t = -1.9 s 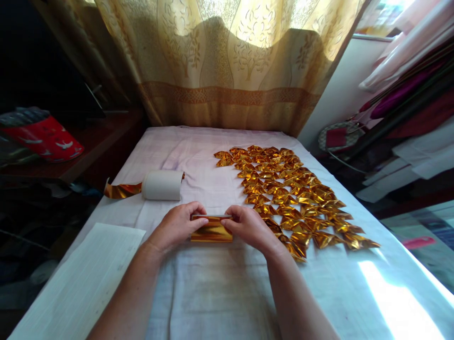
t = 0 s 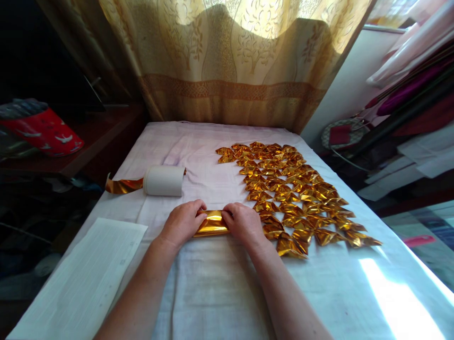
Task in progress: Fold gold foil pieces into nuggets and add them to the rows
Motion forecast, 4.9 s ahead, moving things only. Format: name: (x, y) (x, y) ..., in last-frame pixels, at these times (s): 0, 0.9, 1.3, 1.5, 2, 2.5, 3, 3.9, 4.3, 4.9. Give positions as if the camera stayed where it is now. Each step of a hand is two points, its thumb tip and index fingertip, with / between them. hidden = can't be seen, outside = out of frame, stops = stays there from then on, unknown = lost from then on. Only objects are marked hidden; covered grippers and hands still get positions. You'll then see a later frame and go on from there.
left hand: (203, 215)/(205, 213) (204, 223)/(204, 220) (206, 226)/(204, 220) (208, 227)/(204, 220) (206, 231)/(205, 220) (208, 231)/(205, 221) (212, 233)/(205, 220) (194, 235)/(200, 220) (194, 234)/(198, 221) (207, 229)/(207, 223)
right hand: (224, 211)/(223, 215) (220, 215)/(217, 218) (214, 220)/(218, 219) (213, 224)/(218, 220) (220, 233)/(216, 220) (228, 229)/(215, 222) (229, 231)/(215, 225) (216, 225)/(209, 208) (200, 219)/(206, 202) (218, 220)/(222, 203)

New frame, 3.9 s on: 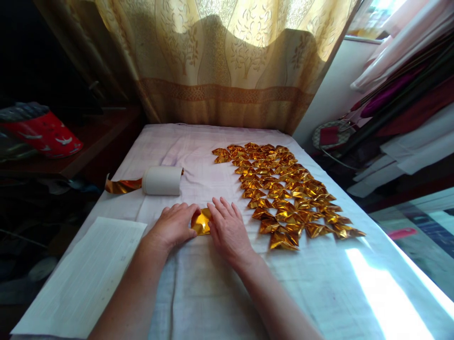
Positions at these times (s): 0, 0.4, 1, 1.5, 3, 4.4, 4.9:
gold foil sheet with white backing: (204, 221) (201, 220) (211, 220) (209, 220) (215, 220) (212, 243) (211, 245)
left hand: (192, 232)/(198, 218) (193, 231)/(196, 218) (205, 225)/(204, 220) (216, 262)/(209, 226) (211, 225)/(210, 207) (201, 257)/(200, 231) (193, 256)/(196, 232)
right hand: (213, 221)/(207, 205) (198, 216)/(203, 200) (215, 217)/(219, 201) (216, 217)/(219, 201) (220, 251)/(219, 227) (225, 252)/(221, 230) (224, 252)/(221, 230)

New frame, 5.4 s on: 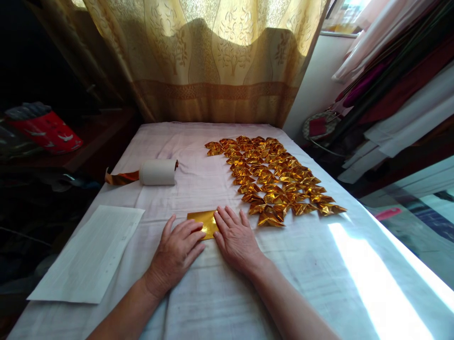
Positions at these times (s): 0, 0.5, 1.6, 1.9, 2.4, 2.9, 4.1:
left hand: (199, 241)/(204, 234) (199, 239)/(201, 237) (188, 230)/(188, 234) (189, 228)/(188, 233) (189, 227)/(186, 234) (188, 228)/(186, 235) (197, 234)/(200, 226)
right hand: (215, 231)/(212, 214) (213, 234)/(209, 218) (221, 224)/(219, 227) (221, 223)/(220, 226) (221, 221)/(221, 225) (221, 222)/(222, 226) (221, 222)/(217, 223)

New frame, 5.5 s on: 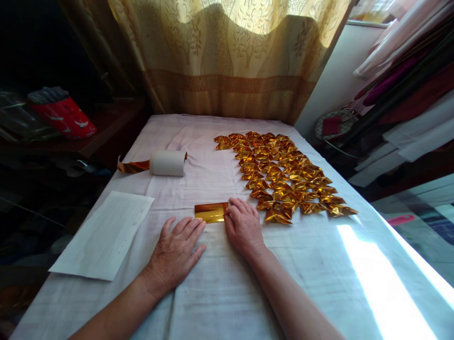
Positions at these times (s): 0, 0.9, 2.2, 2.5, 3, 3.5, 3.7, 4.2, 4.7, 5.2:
left hand: (202, 241)/(207, 225) (199, 242)/(203, 225) (215, 240)/(213, 223) (214, 242)/(213, 222) (213, 242)/(215, 222) (213, 242)/(215, 222) (213, 241)/(214, 222) (213, 237)/(214, 219) (207, 227)/(213, 219) (195, 225)/(209, 218)
right hand: (227, 215)/(224, 215) (203, 237)/(200, 217) (223, 237)/(226, 216) (229, 231)/(230, 212) (232, 220)/(229, 208) (232, 222)/(228, 218) (233, 224)/(228, 222) (227, 226)/(223, 219) (225, 230)/(216, 222) (228, 225)/(234, 205)

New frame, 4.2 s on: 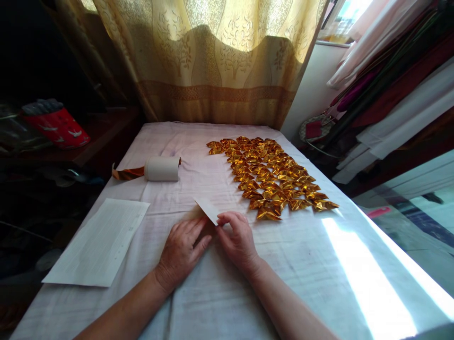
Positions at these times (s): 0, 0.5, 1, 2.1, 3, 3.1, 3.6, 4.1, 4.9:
left hand: (208, 236)/(209, 220) (203, 227)/(209, 220) (191, 226)/(204, 218) (201, 231)/(198, 233) (199, 229)/(197, 228) (198, 228)/(197, 224) (200, 229)/(200, 226) (208, 237)/(216, 228) (197, 238)/(201, 233)
right hand: (222, 225)/(218, 219) (220, 228)/(211, 222) (223, 224)/(227, 204) (224, 226)/(221, 226) (226, 221)/(224, 221) (225, 222)/(224, 223) (217, 224)/(225, 223) (228, 220)/(226, 222) (228, 220)/(224, 213)

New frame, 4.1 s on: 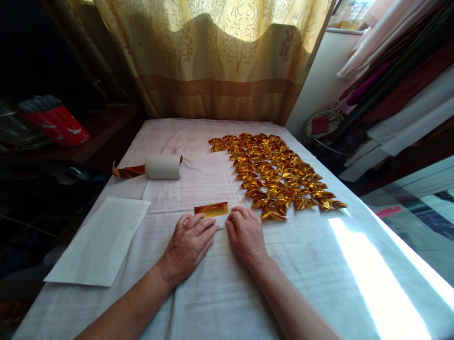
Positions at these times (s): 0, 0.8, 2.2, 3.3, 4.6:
gold foil sheet with white backing: (211, 216) (210, 218) (210, 230) (208, 218) (207, 221)
left hand: (209, 237)/(218, 228) (199, 238)/(202, 233) (193, 226)/(188, 206) (206, 238)/(207, 218) (194, 224)/(202, 220)
right hand: (230, 220)/(228, 221) (231, 220)/(226, 213) (233, 219)/(230, 213) (227, 233)/(217, 215) (219, 216)/(219, 220)

